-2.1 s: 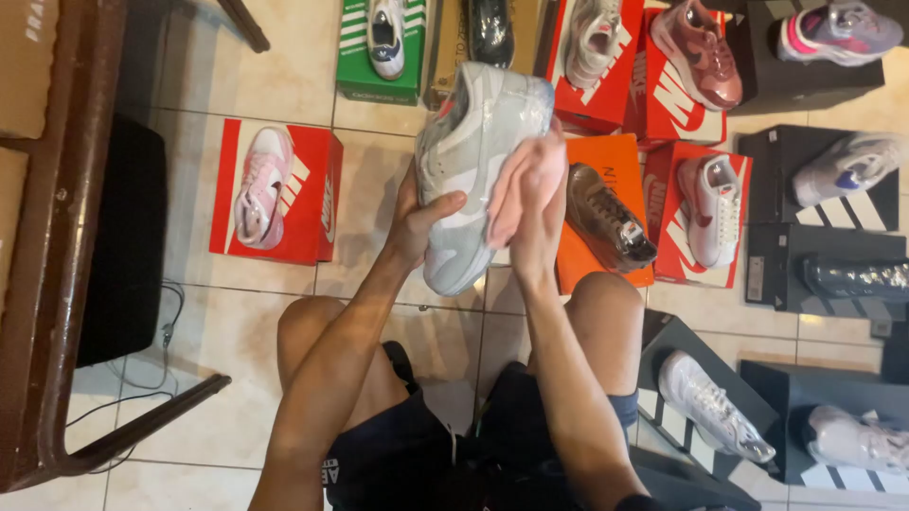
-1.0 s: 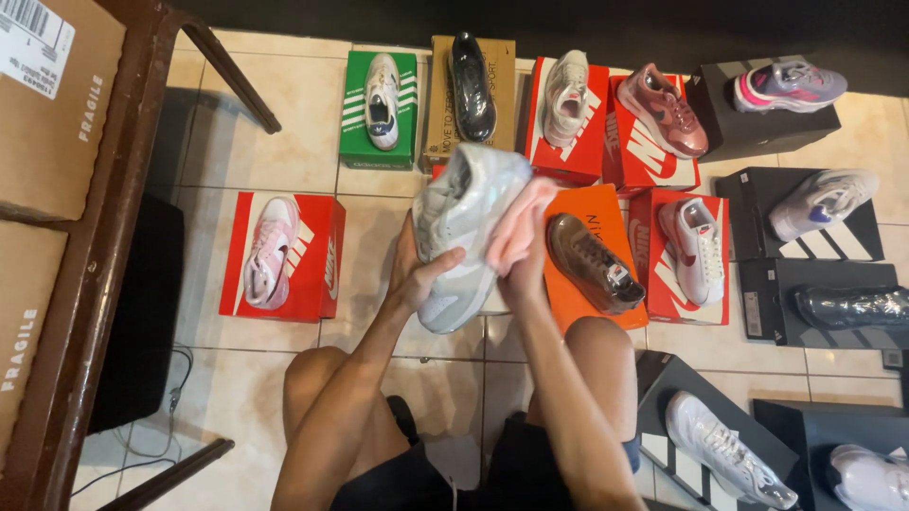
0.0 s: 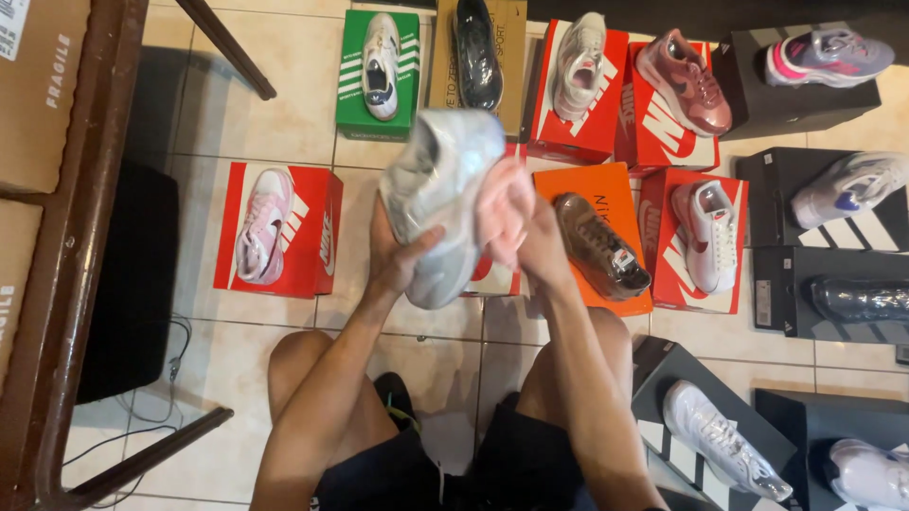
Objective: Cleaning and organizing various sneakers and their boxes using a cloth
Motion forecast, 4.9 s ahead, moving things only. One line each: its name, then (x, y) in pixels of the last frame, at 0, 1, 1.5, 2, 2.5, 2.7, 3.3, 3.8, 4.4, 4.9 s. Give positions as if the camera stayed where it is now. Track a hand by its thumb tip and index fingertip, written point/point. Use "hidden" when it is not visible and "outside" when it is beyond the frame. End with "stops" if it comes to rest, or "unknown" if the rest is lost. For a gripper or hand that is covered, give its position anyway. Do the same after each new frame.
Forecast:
grey and white sneaker: (440, 203) (378, 281) (379, 287) stops
pink cloth: (504, 207) (580, 217) (591, 221) (598, 215) (614, 221) (620, 221) (584, 209) (509, 275) (517, 279) (537, 285)
red Nike shoebox: (497, 273) (497, 273) (497, 273) (497, 273) (480, 206) (475, 220) (474, 222) (475, 223) (472, 239) (484, 243)
left hand: (453, 228)/(416, 173) (391, 281)/(355, 274) (395, 297)/(359, 282) (420, 267)/(381, 249) (455, 260)/(428, 265) (456, 284)/(429, 284) (440, 283)/(418, 281) (439, 281)/(415, 272) (447, 278)/(436, 281) (444, 275)/(440, 273)
right hand: (507, 202)/(495, 206) (604, 195)/(590, 194) (623, 196)/(602, 199) (629, 197)/(614, 191) (651, 204)/(634, 192) (649, 204)/(639, 190) (624, 187)/(596, 202) (500, 253)/(519, 259) (507, 257)/(522, 265) (522, 267)/(536, 271)

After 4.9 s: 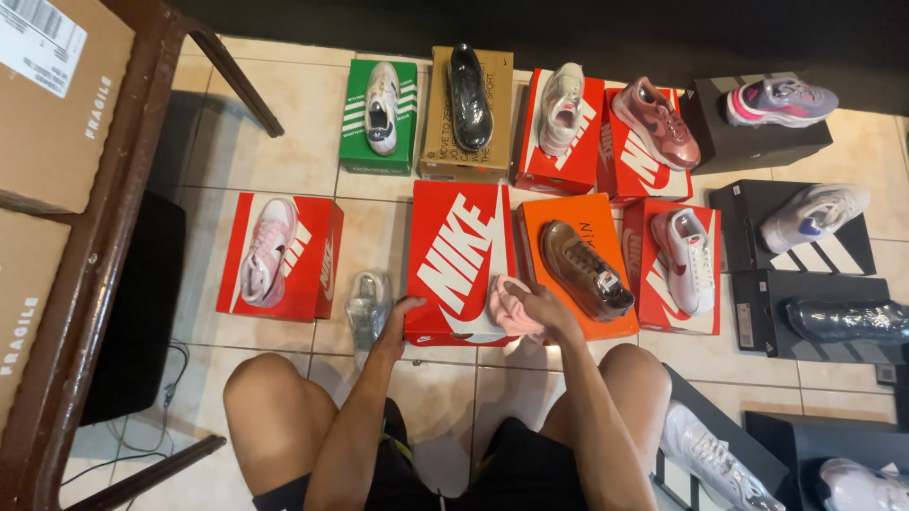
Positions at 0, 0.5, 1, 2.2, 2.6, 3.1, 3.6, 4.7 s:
pink cloth: (513, 307) (598, 229) (476, 174) (449, 255) (469, 225) (579, 203) (645, 91) (514, 255)
red Nike shoebox: (460, 261) (428, 202) (448, 179) (412, 146) (415, 150) (443, 154) (492, 193) (376, 166)
left hand: (425, 298)/(421, 298) (407, 260)/(381, 205) (443, 267)/(408, 191) (411, 229)/(371, 172) (405, 219)/(375, 167) (406, 238)/(405, 206) (391, 271)/(409, 255) (347, 239)/(359, 216)
right hand: (499, 288)/(513, 293) (638, 211)/(631, 189) (455, 192)/(490, 123) (431, 290)/(434, 234) (443, 252)/(455, 200) (584, 229)/(590, 194) (634, 252)/(634, 237) (537, 256)/(515, 269)

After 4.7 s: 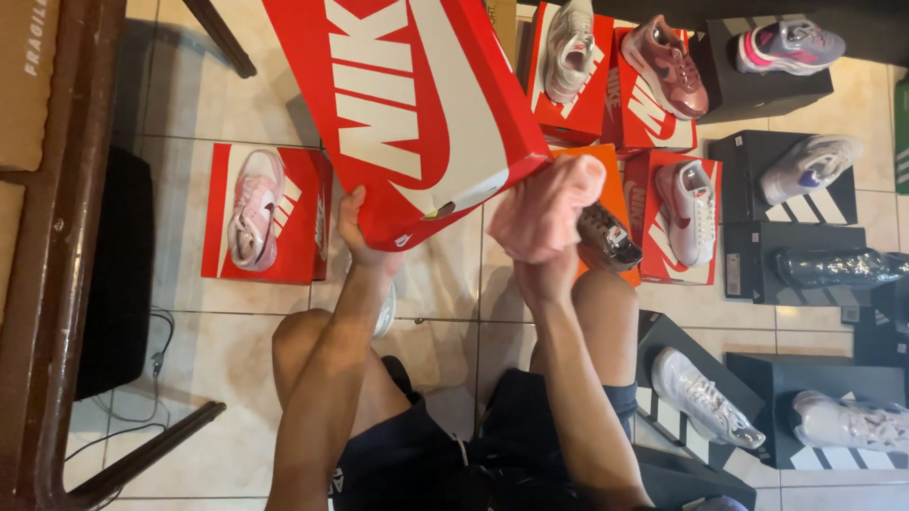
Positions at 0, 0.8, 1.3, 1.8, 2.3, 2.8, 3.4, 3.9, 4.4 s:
pink cloth: (547, 209) (494, 236) (469, 170) (436, 94) (445, 91) (484, 52) (518, 169) (561, 210) (562, 219)
red Nike shoebox: (412, 106) (393, 112) (434, 114) (497, 142) (488, 164) (489, 181) (455, 151) (459, 150) (480, 179)
left hand: (355, 193)/(365, 168) (359, 189)/(367, 174) (427, 180)/(365, 124) (448, 227)/(407, 155) (453, 234)/(393, 173) (448, 250)/(393, 180) (433, 229)/(381, 174) (430, 218)/(390, 176) (450, 218)/(427, 200)
right hand: (571, 209)/(549, 223) (492, 255)/(519, 230) (446, 189)/(459, 132) (433, 132)/(438, 51) (435, 164)/(425, 117) (464, 33)/(479, 64) (512, 195)/(517, 156) (542, 197)/(558, 196) (551, 225)/(564, 217)

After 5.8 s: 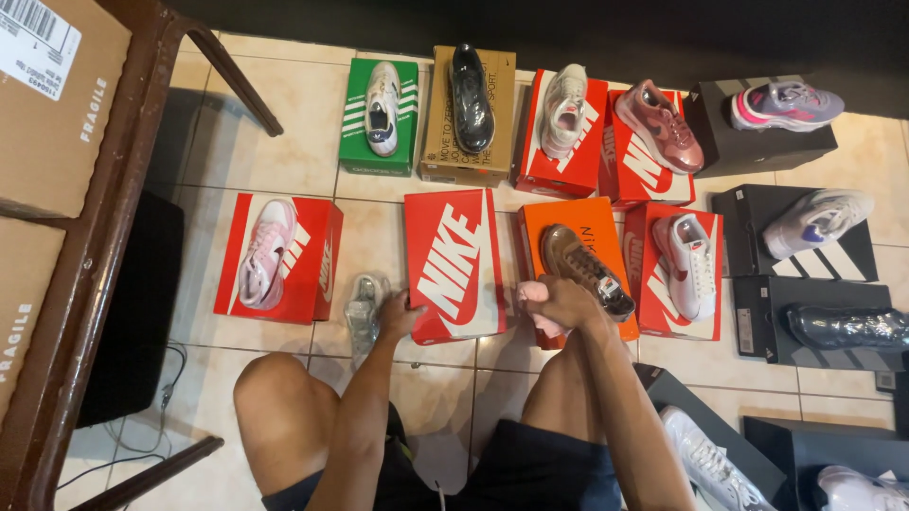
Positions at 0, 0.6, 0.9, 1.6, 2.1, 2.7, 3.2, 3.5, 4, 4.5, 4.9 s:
grey and white sneaker: (365, 315) (365, 315) (364, 313) (387, 228) (453, 236) (455, 244) (455, 243) (454, 246) (459, 252) (337, 252) (337, 252)
pink cloth: (540, 305) (539, 300) (536, 299) (538, 299) (538, 301) (541, 293) (538, 297) (540, 300) (542, 308) (534, 325) (526, 320)
left hand: (429, 309)/(416, 292) (383, 291)/(344, 266) (373, 324)/(332, 302) (387, 233)/(350, 218) (430, 259)/(430, 217) (431, 246)/(461, 223) (474, 278)/(433, 228) (461, 277)/(435, 226) (474, 281)/(436, 223) (405, 300)/(380, 290) (413, 307)/(396, 298)
right hand: (528, 311)/(537, 297) (526, 307)/(535, 293) (526, 307)/(534, 293) (530, 304)/(536, 290) (524, 311)/(530, 296) (529, 305)/(536, 292) (525, 305)/(536, 292) (528, 312)/(536, 298) (526, 323)/(532, 305) (526, 329)/(534, 321) (511, 337)/(521, 325)

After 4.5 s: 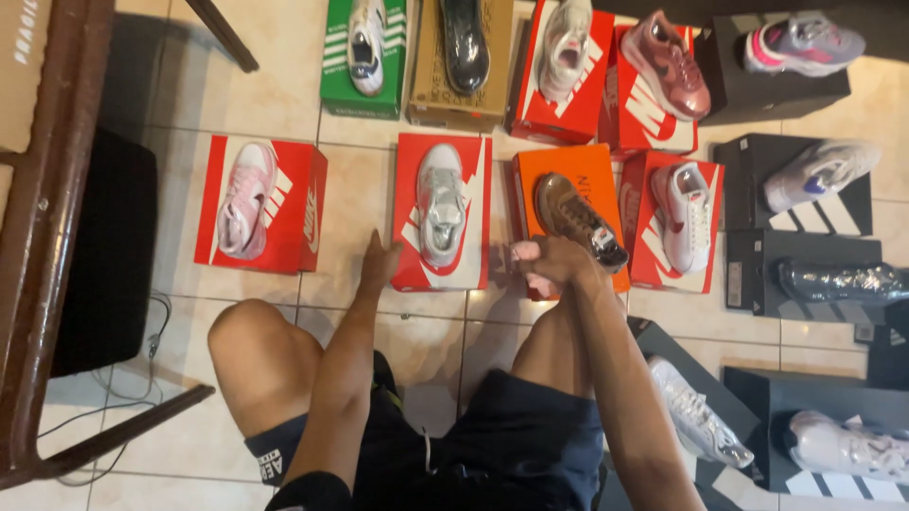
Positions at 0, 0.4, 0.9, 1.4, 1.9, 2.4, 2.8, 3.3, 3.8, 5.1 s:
pink cloth: (531, 267) (523, 262) (528, 270) (523, 263) (519, 271) (524, 269) (597, 245) (559, 331) (541, 308) (560, 386)
red Nike shoebox: (442, 212) (437, 207) (399, 211) (364, 208) (355, 212) (327, 195) (356, 173) stops
pink and white sneaker: (246, 200) (246, 200) (246, 200) (246, 200) (246, 200) (223, 190) (262, 170) stops
smaller red Nike shoebox: (260, 203) (260, 203) (260, 203) (260, 203) (260, 203) (230, 193) (268, 173) stops
left hand: (401, 242)/(375, 231) (410, 250)/(393, 240) (365, 253)/(349, 244) (414, 249)/(406, 233) (400, 259)/(410, 221) (372, 252)/(382, 215) (391, 248)/(393, 228) (363, 224)/(368, 204) (402, 227)/(414, 188) (407, 235)/(410, 196)
right hand: (523, 270)/(531, 263) (507, 278)/(518, 267) (515, 281)/(525, 276) (509, 275)/(517, 277) (511, 279)/(515, 285) (514, 277)/(518, 280) (601, 243)/(593, 220) (552, 291)/(568, 297) (551, 273)/(570, 284) (526, 371)/(510, 368)

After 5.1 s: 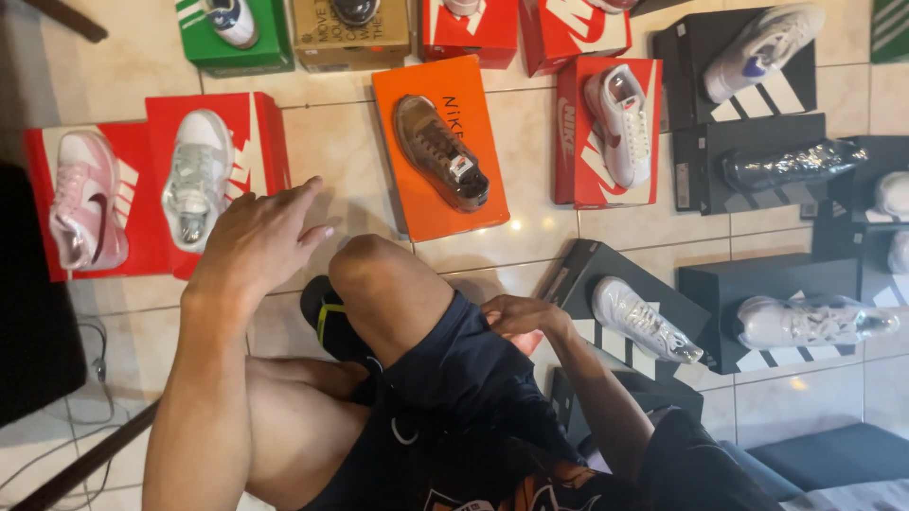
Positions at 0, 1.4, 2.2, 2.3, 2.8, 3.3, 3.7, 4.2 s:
pink cloth: (523, 338) (466, 206) (380, 242) (393, 243) (376, 263) (481, 273) (466, 265) (471, 261)
orange Nike shoebox: (440, 148) (440, 148) (440, 148) (440, 148) (440, 148) (440, 148) (360, 232) (369, 244)
brown sneaker: (440, 152) (440, 152) (440, 152) (440, 152) (440, 152) (440, 152) (355, 241) (364, 254)
left hand: (321, 229)/(315, 182) (481, 217)/(490, 225) (364, 240)/(384, 229) (389, 240)/(400, 229) (363, 234)/(379, 255) (269, 352)/(246, 298) (244, 345)/(220, 302) (218, 419)/(190, 353)
right hand: (488, 331)/(472, 329) (605, 331)/(619, 306) (570, 379)/(569, 368) (546, 352)/(545, 346) (357, 272)/(365, 208) (438, 234)/(452, 231) (425, 237)/(435, 233) (436, 229)/(446, 220)

